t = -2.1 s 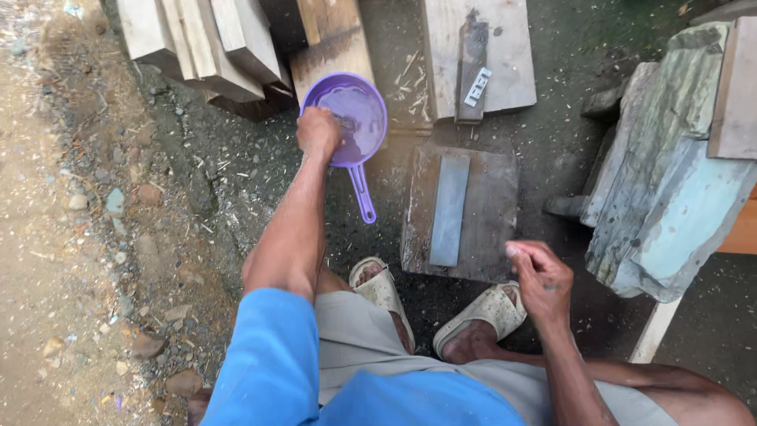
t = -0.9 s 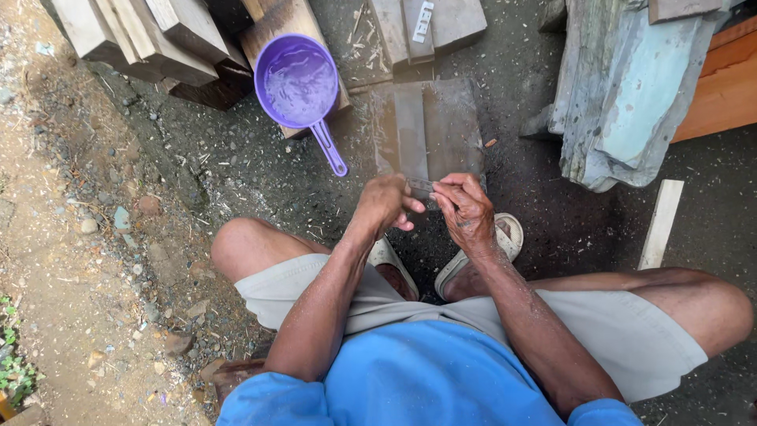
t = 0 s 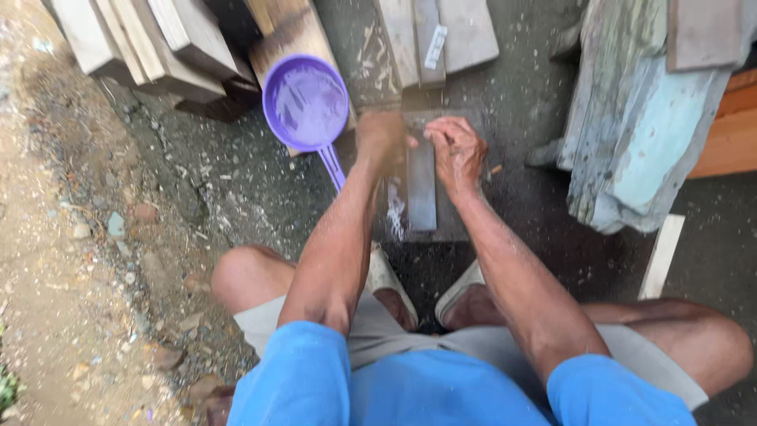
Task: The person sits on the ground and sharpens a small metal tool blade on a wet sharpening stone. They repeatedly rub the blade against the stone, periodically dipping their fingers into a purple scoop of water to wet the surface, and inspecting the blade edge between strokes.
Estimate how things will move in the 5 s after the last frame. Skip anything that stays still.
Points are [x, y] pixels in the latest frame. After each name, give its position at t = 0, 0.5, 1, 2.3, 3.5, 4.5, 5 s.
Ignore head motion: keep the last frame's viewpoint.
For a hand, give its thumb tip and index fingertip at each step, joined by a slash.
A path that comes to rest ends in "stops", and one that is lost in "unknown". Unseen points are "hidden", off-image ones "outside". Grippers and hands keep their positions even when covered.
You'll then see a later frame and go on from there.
small slotted metal blade: [415, 128] [411, 142] [426, 168] [425, 145] [425, 175] [409, 133] [426, 144]
left hand: [405, 179]/[400, 183] [401, 180]/[404, 172] [412, 166]/[412, 179] [408, 166]/[405, 169] [417, 177]/[416, 189] [403, 168]/[392, 165] [416, 151]/[426, 156]
right hand: [434, 146]/[432, 146] [429, 154]/[427, 150] [446, 177]/[443, 176] [444, 158]/[441, 156] [446, 180]/[442, 183] [424, 152]/[423, 152] [442, 160]/[441, 160]

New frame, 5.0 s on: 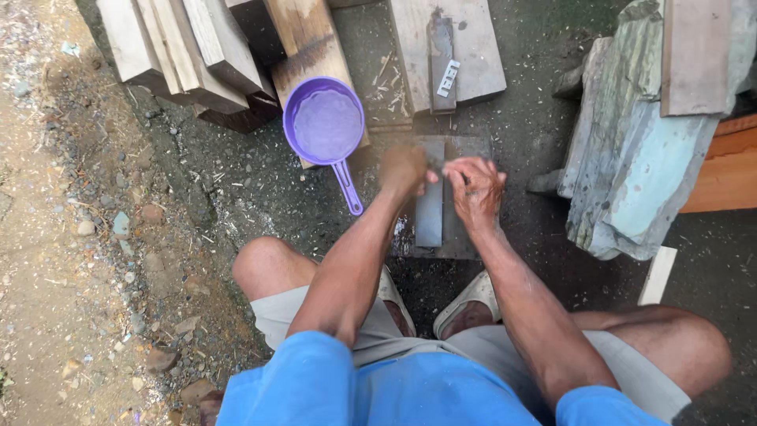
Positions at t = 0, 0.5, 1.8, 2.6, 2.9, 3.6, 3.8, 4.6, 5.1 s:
small slotted metal blade: [434, 167] [429, 190] [422, 135] [357, 234] [336, 125] [369, 122] [416, 144] [442, 201] [435, 210]
left hand: [424, 172]/[433, 178] [413, 187]/[413, 198] [404, 123]/[415, 142] [358, 255]/[345, 215] [253, 188]/[249, 169] [361, 195]/[353, 178] [412, 202]/[404, 183] [428, 191]/[422, 166] [419, 202]/[422, 200]
right hand: [449, 183]/[448, 183] [449, 195]/[444, 200] [439, 144]/[441, 137] [396, 237]/[391, 249] [343, 113]/[354, 115] [382, 115]/[375, 110] [438, 141]/[433, 133] [455, 209]/[451, 220] [452, 226]/[462, 229]

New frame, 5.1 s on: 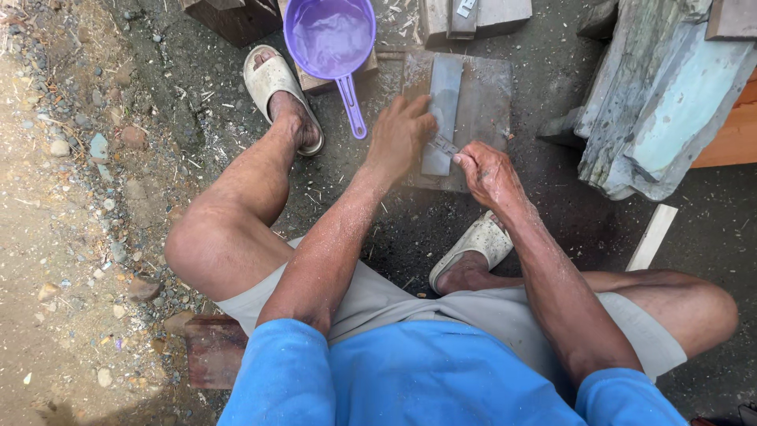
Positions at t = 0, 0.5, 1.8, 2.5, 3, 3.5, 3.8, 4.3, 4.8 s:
small slotted metal blade: [442, 144] [447, 87] [446, 74] [441, 152] [445, 121] [445, 88] [440, 161] [440, 131] [442, 89]
left hand: [425, 135]/[429, 133] [433, 71]/[435, 70] [434, 65]/[431, 66] [422, 123]/[434, 121] [429, 102]/[447, 88] [424, 89]/[426, 85] [427, 119]/[438, 116] [424, 114]/[428, 112] [420, 92]/[426, 89]
right hand: [459, 162]/[468, 167] [461, 115]/[469, 129] [456, 97]/[464, 108] [458, 158]/[456, 156] [458, 128]/[454, 128] [460, 119]/[465, 133] [456, 155]/[453, 159] [452, 131]/[454, 144] [456, 114]/[454, 118]

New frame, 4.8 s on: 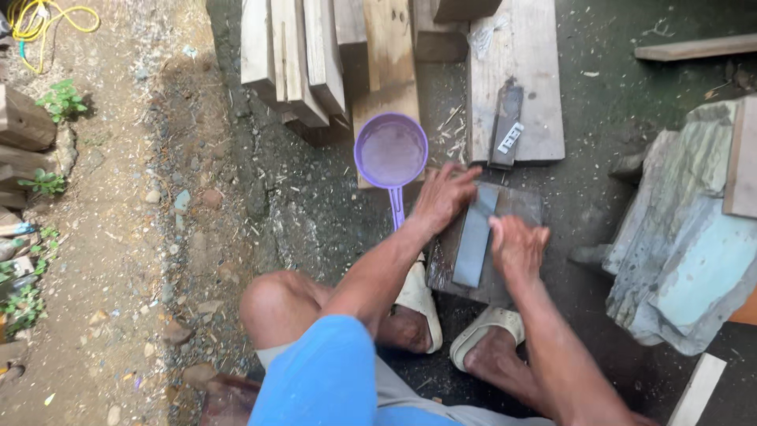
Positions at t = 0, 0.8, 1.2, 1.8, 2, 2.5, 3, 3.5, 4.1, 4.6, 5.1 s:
small slotted metal blade: [483, 209] [476, 240] [477, 256] [485, 203] [475, 268] [487, 254] [488, 222] [486, 201] [499, 205] [505, 248] [490, 229]
left hand: [462, 210]/[468, 207] [466, 225]/[465, 228] [467, 236]/[471, 233] [467, 208]/[467, 208] [466, 236]/[472, 234] [466, 237]/[478, 234] [473, 217]/[477, 219] [471, 199]/[471, 202] [488, 190]/[490, 184] [497, 256]/[493, 246] [482, 224]/[481, 218]
right hand: [493, 233]/[491, 235] [489, 253]/[488, 252] [489, 261]/[492, 266] [492, 237]/[499, 246] [486, 262]/[487, 265] [498, 258]/[500, 262] [499, 240]/[503, 245] [492, 230]/[499, 238] [513, 212]/[511, 227] [521, 267]/[515, 248] [497, 251]/[498, 236]

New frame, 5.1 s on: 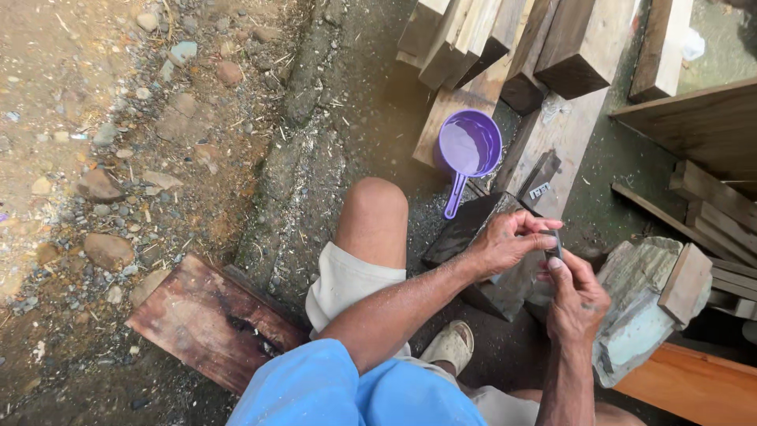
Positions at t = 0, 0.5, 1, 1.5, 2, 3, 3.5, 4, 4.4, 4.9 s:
small slotted metal blade: [552, 245] [563, 222] [468, 156] [503, 171] [549, 192] [617, 305] [605, 283] [605, 292] [584, 270] [562, 255]
left hand: [548, 238]/[542, 234] [569, 233]/[579, 228] [587, 179]/[574, 165] [561, 154]/[553, 148] [530, 200]/[517, 180] [593, 292]/[608, 288] [592, 278]/[604, 255] [584, 274]/[584, 268] [585, 273]/[566, 265] [540, 230]/[541, 246]
right hand: [554, 262]/[558, 253] [559, 246]/[565, 242] [479, 158]/[472, 158] [464, 144]/[456, 142] [567, 199]/[561, 192] [602, 307]/[615, 303] [599, 299]/[613, 294] [599, 293]/[617, 294] [576, 270]/[585, 266] [564, 279]/[592, 274]

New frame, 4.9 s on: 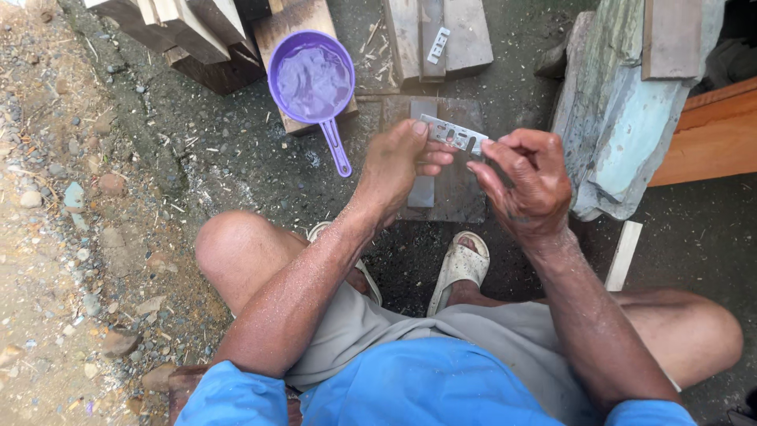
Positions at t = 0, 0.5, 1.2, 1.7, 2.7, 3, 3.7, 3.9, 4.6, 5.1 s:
small slotted metal blade: [453, 135] [416, 208] [418, 160] [423, 138] [412, 139] [421, 136] [419, 198] [414, 136] [426, 189] [419, 196]
left hand: [415, 124]/[436, 134] [405, 212]/[396, 215] [400, 184]/[394, 184] [411, 150]/[409, 151] [401, 154]/[397, 157] [403, 136]/[407, 149] [406, 172]/[401, 171] [405, 146]/[401, 158] [416, 162]/[412, 168] [407, 167]/[404, 174]
right hand: [467, 163]/[485, 140] [436, 218]/[434, 212] [435, 161]/[435, 162] [442, 148]/[437, 150] [430, 152]/[426, 148] [436, 152]/[432, 150] [437, 179]/[432, 177] [431, 152]/[428, 149] [443, 176]/[439, 172] [440, 179]/[434, 177]

